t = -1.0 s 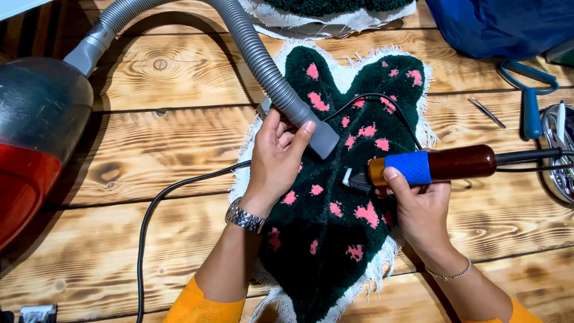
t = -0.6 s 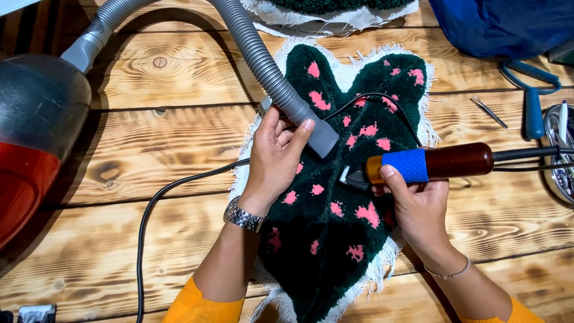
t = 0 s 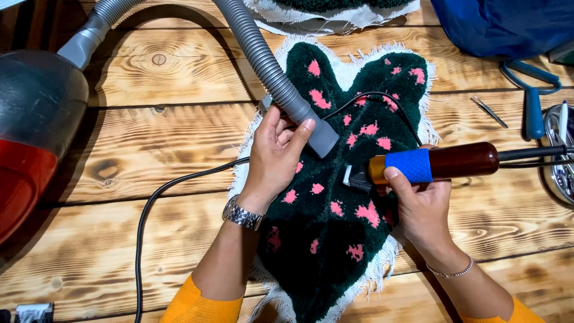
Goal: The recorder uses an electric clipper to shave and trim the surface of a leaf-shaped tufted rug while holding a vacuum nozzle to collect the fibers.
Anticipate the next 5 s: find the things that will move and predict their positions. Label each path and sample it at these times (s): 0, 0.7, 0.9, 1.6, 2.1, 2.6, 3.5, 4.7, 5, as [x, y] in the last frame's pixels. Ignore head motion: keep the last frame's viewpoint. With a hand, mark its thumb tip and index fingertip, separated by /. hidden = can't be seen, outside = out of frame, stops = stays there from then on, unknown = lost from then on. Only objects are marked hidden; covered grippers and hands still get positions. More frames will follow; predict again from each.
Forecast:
maroon electric clipper with blue grip: [422, 165] [423, 160] [420, 158] [442, 139] [418, 116] [395, 113] [391, 106] [387, 109] [385, 111]
gray vacuum hose with nozzle: [285, 95] [296, 98] [298, 99] [309, 106] [296, 99] stops
left hand: [311, 124]/[304, 104] [323, 130]/[316, 111] [323, 132]/[317, 112] [335, 147]/[325, 122] [323, 135]/[312, 113] [321, 129]/[312, 113] stops
right hand: [390, 170]/[407, 156] [389, 167]/[409, 152] [386, 166]/[407, 149] [407, 153]/[422, 145] [387, 139]/[406, 108] [372, 141]/[380, 104] [376, 132]/[377, 106] [369, 136]/[374, 104] [368, 138]/[372, 108]

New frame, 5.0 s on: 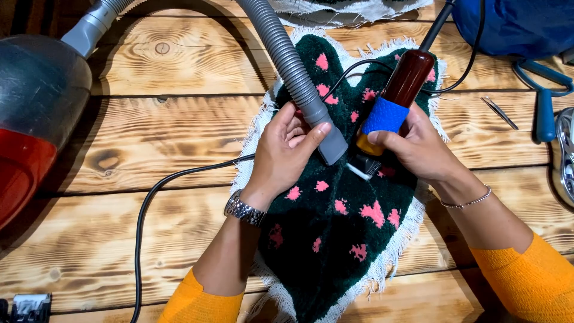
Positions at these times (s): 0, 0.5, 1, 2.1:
maroon electric clipper with blue grip: [391, 110] [392, 109] [389, 110] [377, 116]
right hand: [372, 137]/[377, 107] [374, 135]/[377, 105] [371, 135]/[374, 106] [360, 145]/[363, 104]

